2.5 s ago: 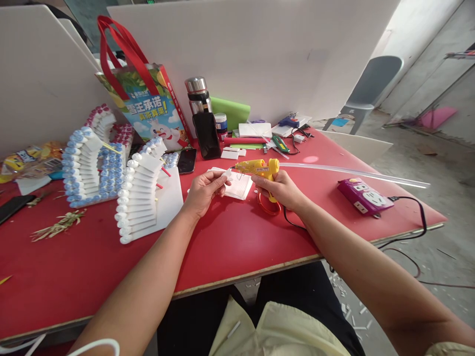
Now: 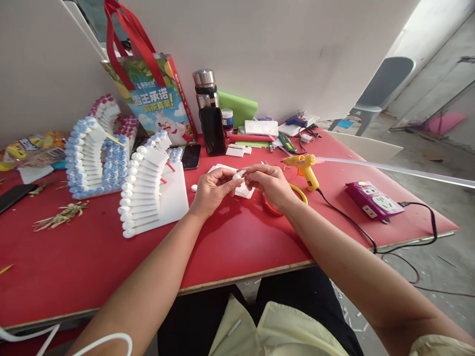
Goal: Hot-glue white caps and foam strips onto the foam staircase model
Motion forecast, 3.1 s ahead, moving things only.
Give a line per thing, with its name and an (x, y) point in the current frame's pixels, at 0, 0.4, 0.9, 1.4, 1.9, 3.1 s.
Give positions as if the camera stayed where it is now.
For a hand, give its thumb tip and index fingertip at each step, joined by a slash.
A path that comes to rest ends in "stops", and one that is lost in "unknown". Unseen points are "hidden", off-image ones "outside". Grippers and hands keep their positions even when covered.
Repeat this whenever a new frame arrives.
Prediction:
left hand: (243, 180)/(240, 178) (243, 180)/(241, 178) (243, 181)/(240, 180) (243, 181)/(239, 182) (247, 187)/(242, 186) (247, 188)/(242, 190)
right hand: (249, 176)/(243, 175) (249, 174)/(243, 175) (246, 174)/(242, 178) (244, 178)/(240, 178) (247, 179)/(244, 182) (253, 181)/(245, 189)

